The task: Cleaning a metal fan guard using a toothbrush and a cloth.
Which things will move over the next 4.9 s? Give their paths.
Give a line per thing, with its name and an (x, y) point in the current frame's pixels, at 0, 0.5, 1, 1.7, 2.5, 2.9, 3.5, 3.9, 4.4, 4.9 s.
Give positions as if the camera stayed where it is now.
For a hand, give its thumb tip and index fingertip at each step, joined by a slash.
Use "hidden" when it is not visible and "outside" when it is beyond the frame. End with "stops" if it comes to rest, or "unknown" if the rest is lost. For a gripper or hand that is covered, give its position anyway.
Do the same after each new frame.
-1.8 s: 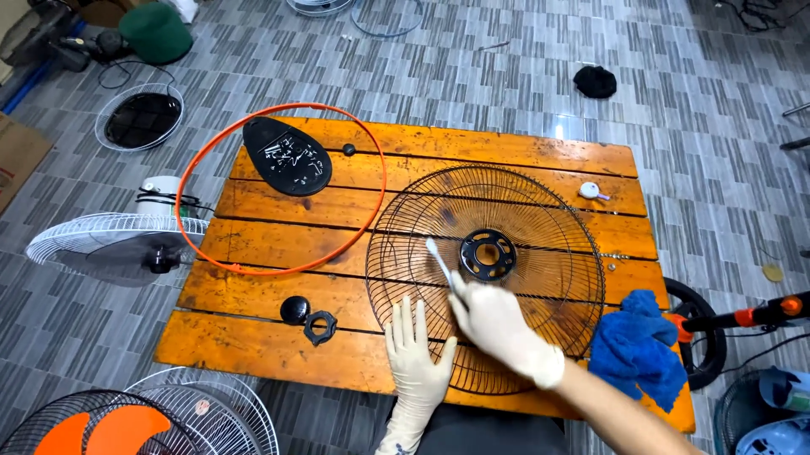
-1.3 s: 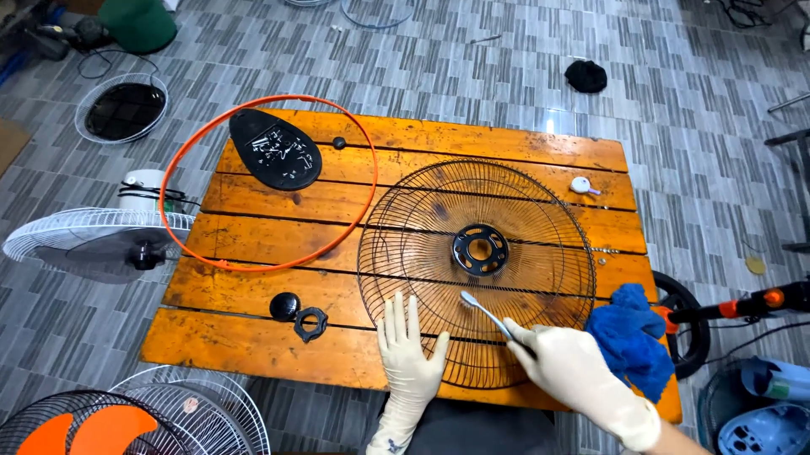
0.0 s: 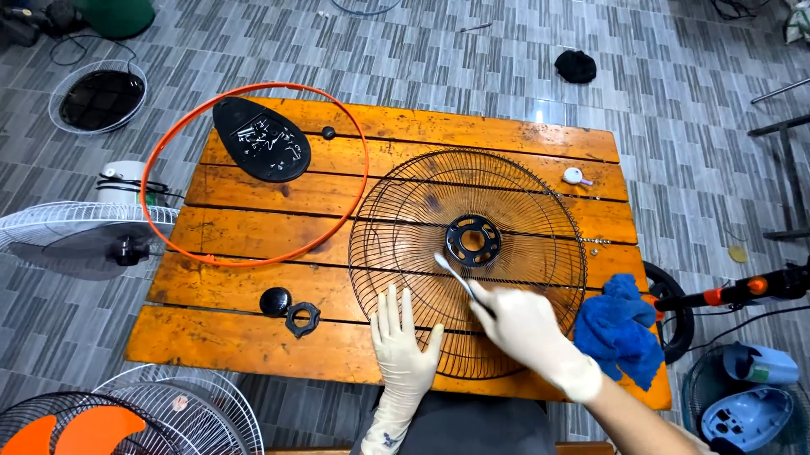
light blue toothbrush: (464, 284) (486, 309) (477, 255) (446, 234) (475, 276) (487, 272) (483, 269) (470, 207) (472, 253) (457, 250)
right hand: (473, 307)/(471, 284) (497, 327)/(489, 300) (497, 273)/(487, 249) (460, 246)/(451, 228) (480, 277)/(468, 266) (495, 275)/(482, 265) (491, 273)/(479, 263) (479, 219)/(471, 205) (484, 262)/(469, 250) (476, 256)/(466, 240)

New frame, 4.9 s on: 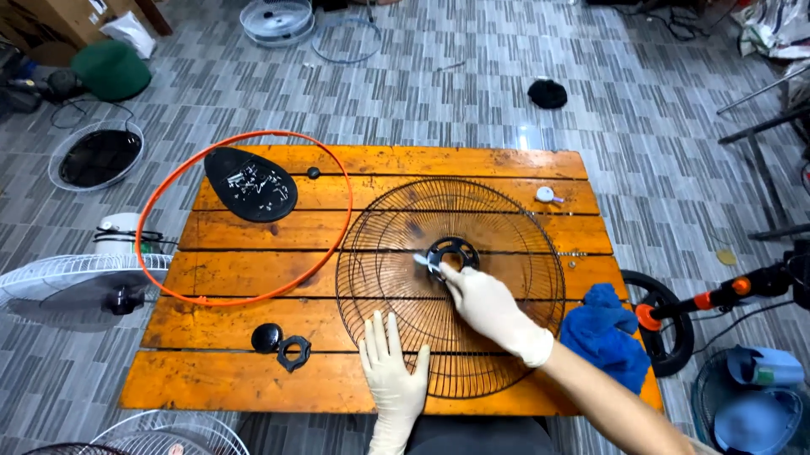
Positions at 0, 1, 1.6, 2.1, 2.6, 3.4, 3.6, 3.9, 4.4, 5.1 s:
light blue toothbrush: (437, 270) (440, 222) (504, 244) (504, 265) (510, 320) (484, 352) (539, 314) (498, 347) (516, 324) (540, 322)
right hand: (455, 274)/(445, 260) (445, 242)/(439, 223) (513, 262)/(509, 242) (518, 284)/(510, 260) (530, 335)/(516, 306) (502, 379)/(496, 347) (545, 339)/(545, 316) (512, 372)/(508, 344) (533, 357)/(536, 338) (555, 351)/(557, 329)

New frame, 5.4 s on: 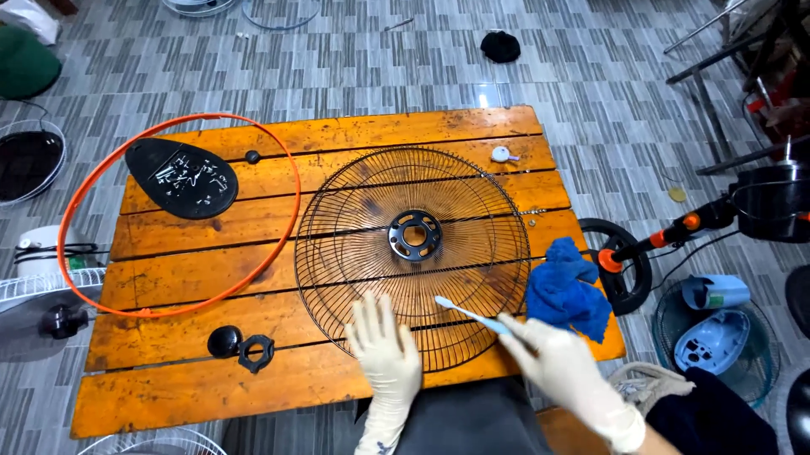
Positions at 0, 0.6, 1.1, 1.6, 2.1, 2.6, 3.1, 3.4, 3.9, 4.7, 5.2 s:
light blue toothbrush: (482, 321) (513, 281) (526, 278) (523, 291) (534, 265) (536, 293) (531, 300) (528, 298) (532, 292) (528, 288) (528, 278)
left hand: (408, 325)/(384, 295) (449, 327)/(426, 297) (448, 326)/(426, 297) (448, 326)/(426, 296) (448, 327)/(426, 297) (448, 328)/(427, 297) (448, 327)/(427, 297) (447, 327)/(427, 297) (448, 326)/(427, 296) (471, 311)/(439, 279) (495, 304)/(471, 263)
right hand: (504, 338)/(503, 312) (533, 295)/(527, 274) (542, 307)/(536, 282) (539, 322)/(537, 297) (551, 292)/(547, 271) (550, 318)/(547, 297) (550, 321)/(545, 299) (544, 318)/(539, 296) (549, 306)/(541, 288) (543, 302)/(534, 286) (546, 294)/(540, 278)

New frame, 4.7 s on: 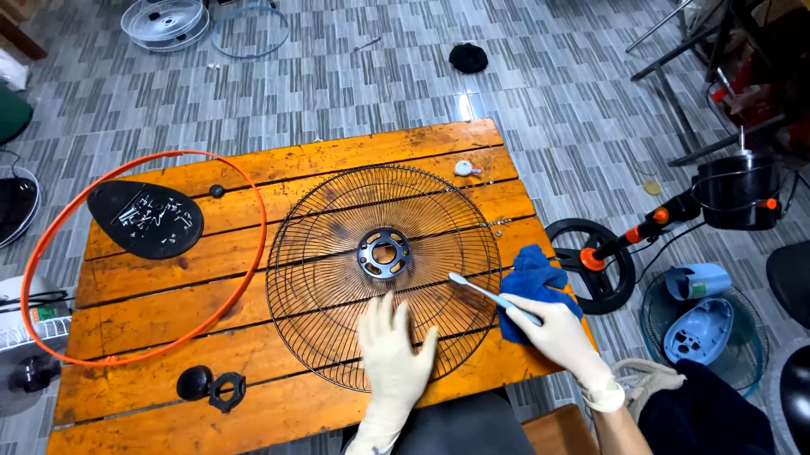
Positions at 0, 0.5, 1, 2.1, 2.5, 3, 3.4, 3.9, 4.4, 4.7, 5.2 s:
light blue toothbrush: (495, 298) (493, 289) (508, 291) (510, 284) (502, 283) (502, 289) (508, 291) (492, 276) (518, 281) (510, 279) (500, 270)
left hand: (439, 327)/(406, 297) (464, 317)/(436, 278) stops
right hand: (509, 311)/(501, 295) (511, 303)/(505, 287) (521, 302)/(514, 289) (522, 294)/(516, 283) (517, 293)/(508, 283) (519, 302)/(511, 289) (523, 304)/(517, 293) (511, 287)/(504, 278) (532, 292)/(526, 282) (527, 289)/(519, 280) (521, 280)/(514, 272)

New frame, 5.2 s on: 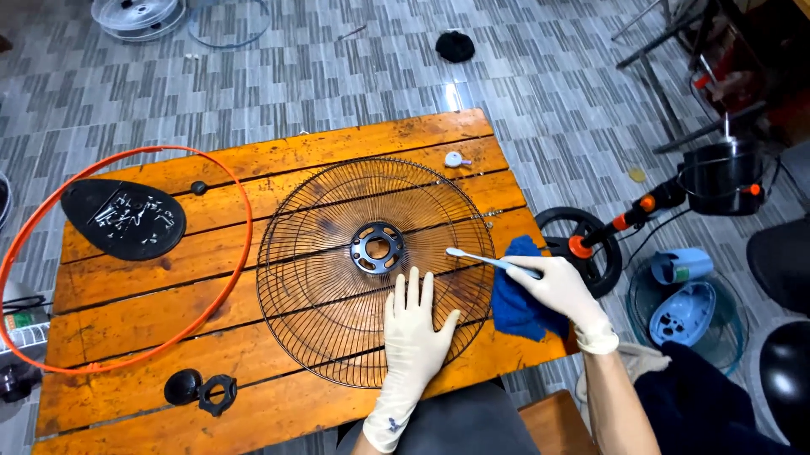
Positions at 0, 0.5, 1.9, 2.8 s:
light blue toothbrush: (492, 262) (510, 261) (479, 254) (509, 250)
right hand: (513, 271)/(506, 263) (524, 269)/(515, 261) (498, 262)/(493, 255) (519, 258)/(515, 251)

